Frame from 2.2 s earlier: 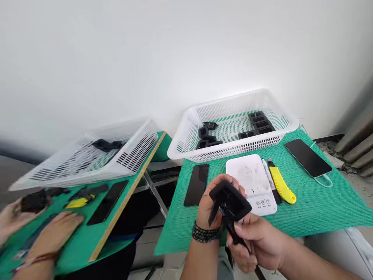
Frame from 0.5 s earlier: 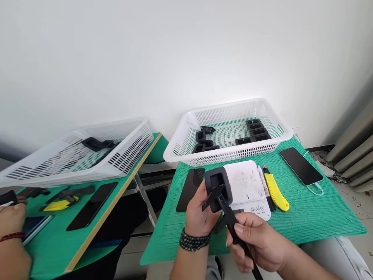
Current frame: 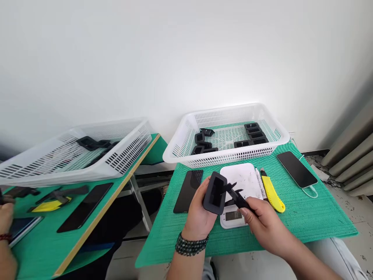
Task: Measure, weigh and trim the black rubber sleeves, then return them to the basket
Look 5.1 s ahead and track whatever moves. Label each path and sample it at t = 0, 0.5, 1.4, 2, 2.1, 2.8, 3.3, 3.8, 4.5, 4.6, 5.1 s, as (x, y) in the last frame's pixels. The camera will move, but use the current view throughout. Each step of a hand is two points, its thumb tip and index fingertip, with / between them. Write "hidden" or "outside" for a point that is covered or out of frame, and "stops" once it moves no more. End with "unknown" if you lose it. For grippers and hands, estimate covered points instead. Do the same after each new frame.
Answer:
black rubber sleeve: (215, 193) (216, 193) (218, 184) (219, 184) (219, 184) (209, 179) (217, 214) outside outside outside outside
black caliper: (242, 202) (239, 206) (242, 204) (244, 201) (244, 201) (280, 194) (274, 188) (283, 191) stops
black sanding cloth: hidden hidden (214, 215) (214, 215) (214, 215) (214, 215) (214, 215) (214, 215) outside outside outside
left hand: (210, 179)/(214, 178) (213, 179)/(217, 179) (212, 183)/(210, 173) (211, 185)/(209, 173) (212, 185)/(209, 173) (198, 177)/(199, 170) (206, 218)/(206, 197) (228, 232)/(231, 211) outside outside/(272, 268) outside/(278, 275)
right hand: (238, 207)/(248, 222) (237, 212)/(240, 225) (239, 211)/(242, 224) (240, 207)/(246, 222) (240, 207)/(246, 222) (271, 177)/(265, 179) (278, 182)/(272, 169) outside/(263, 272) (319, 274)/(274, 248) outside/(269, 271) outside

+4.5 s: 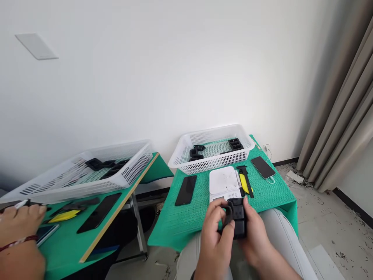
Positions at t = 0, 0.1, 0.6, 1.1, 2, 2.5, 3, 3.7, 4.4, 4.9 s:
black rubber sleeve: (236, 218) (234, 228) (236, 247) (211, 270) outside (262, 243) (253, 244) (246, 268) (253, 237) (249, 234)
black sanding cloth: (227, 215) (224, 211) (230, 212) (238, 222) (255, 241) (240, 235) (237, 243) (232, 245) (240, 257) (240, 259)
left hand: (230, 214)/(225, 222) (228, 209)/(227, 202) (227, 228)/(231, 207) unknown
right hand: (244, 197)/(233, 201) (240, 204)/(227, 207) (241, 216)/(226, 221) (212, 233)/(201, 249) (253, 258)/(254, 255) (269, 222)/(256, 225) (261, 223)/(252, 233) (250, 237)/(247, 260) (263, 221)/(251, 218) (256, 239)/(250, 234)

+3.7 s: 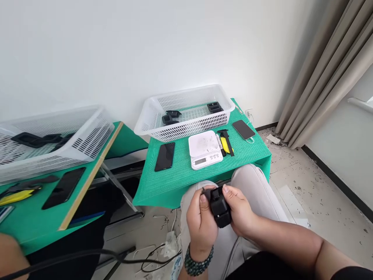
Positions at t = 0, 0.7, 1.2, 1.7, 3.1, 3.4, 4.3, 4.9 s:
black rubber sleeve: (220, 208) (226, 186) (222, 184) (216, 190) (229, 202) (234, 201) (222, 191) (236, 201)
black sanding cloth: (207, 194) (215, 202) (215, 203) (198, 194) (179, 171) (224, 196) (239, 204) (225, 205)
left hand: (202, 193)/(213, 190) (210, 191)/(216, 202) (204, 195)/(211, 203) (195, 193)/(204, 194) (173, 162)/(178, 171) (221, 192)/(221, 197) (232, 200)/(236, 199) (219, 192)/(222, 192)
right hand: (222, 186)/(221, 202) (235, 172)/(225, 172) (228, 187)/(224, 184) (223, 190)/(216, 188) (231, 189)/(233, 198) (233, 179)/(229, 196) (227, 186)/(219, 191) (237, 183)/(226, 186)

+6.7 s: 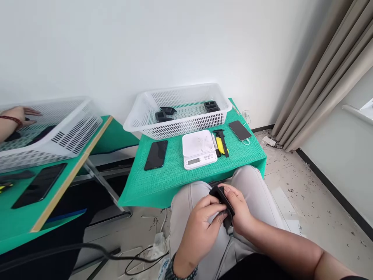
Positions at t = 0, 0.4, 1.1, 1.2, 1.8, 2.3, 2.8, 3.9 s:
black rubber sleeve: (221, 199) (221, 200) (226, 189) (232, 187) (230, 191) (199, 198) (201, 198) (203, 198)
black caliper: (223, 142) (223, 142) (223, 142) (223, 142) (223, 142) (223, 142) (223, 142) (231, 139)
black sanding cloth: (227, 219) (224, 215) (216, 185) (194, 172) (175, 162) stops
white marker with black cap: (216, 145) (216, 145) (216, 145) (216, 145) (216, 145) (216, 145) (214, 141) (218, 137)
left hand: (223, 208)/(230, 208) (219, 207)/(224, 213) (205, 179)/(206, 189) (191, 174)/(192, 185) (182, 173)/(179, 165) (199, 189)/(197, 181) (202, 188)/(202, 186) (205, 189)/(205, 187)
right hand: (224, 186)/(217, 189) (223, 188)/(214, 192) (228, 175)/(222, 178) (234, 175)/(227, 176) (233, 182)/(228, 181) (212, 190)/(208, 179) (218, 151)/(215, 143) (220, 151)/(214, 135)

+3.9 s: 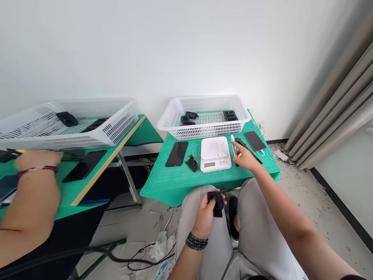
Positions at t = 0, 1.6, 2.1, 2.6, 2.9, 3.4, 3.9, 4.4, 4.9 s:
black rubber sleeve: (216, 203) (224, 214) (221, 229) (225, 239) (221, 223) (222, 221) (225, 244) (222, 222) (221, 235)
white marker with black cap: (234, 145) (256, 252) (268, 217) (285, 211) (275, 217) (273, 220) (262, 224) (268, 222) (264, 211)
left hand: (219, 194)/(218, 192) (234, 210)/(231, 215) (233, 206)/(230, 229) (227, 223)/(229, 226) (229, 209)/(234, 220) (234, 211)/(237, 212) (244, 228)/(241, 217) (231, 209)/(232, 205) (236, 215)/(238, 214)
right hand: (235, 159)/(231, 143) (227, 251)/(223, 260) (243, 211)/(246, 218) (271, 199)/(271, 197) (255, 210)/(253, 211) (248, 213)/(247, 217) (241, 211)/(237, 212) (244, 219)/(242, 219) (241, 211)/(240, 217)

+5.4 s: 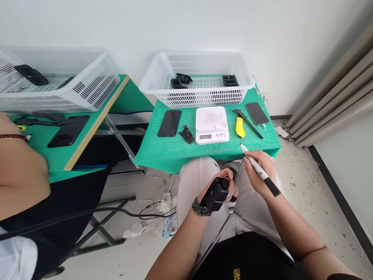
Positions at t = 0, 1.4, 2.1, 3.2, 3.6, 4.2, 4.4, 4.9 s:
black rubber sleeve: (216, 194) (229, 180) (252, 181) (250, 170) (248, 164) (245, 155) (229, 110) (210, 72)
white marker with black cap: (260, 170) (230, 133) stops
left hand: (226, 181)/(229, 180) (231, 176)/(227, 169) (188, 135)/(188, 131) (216, 157)/(228, 159) unknown
right hand: (245, 159)/(242, 155) (236, 176)/(229, 171) (256, 167)/(248, 181) (251, 161)/(248, 174) unknown

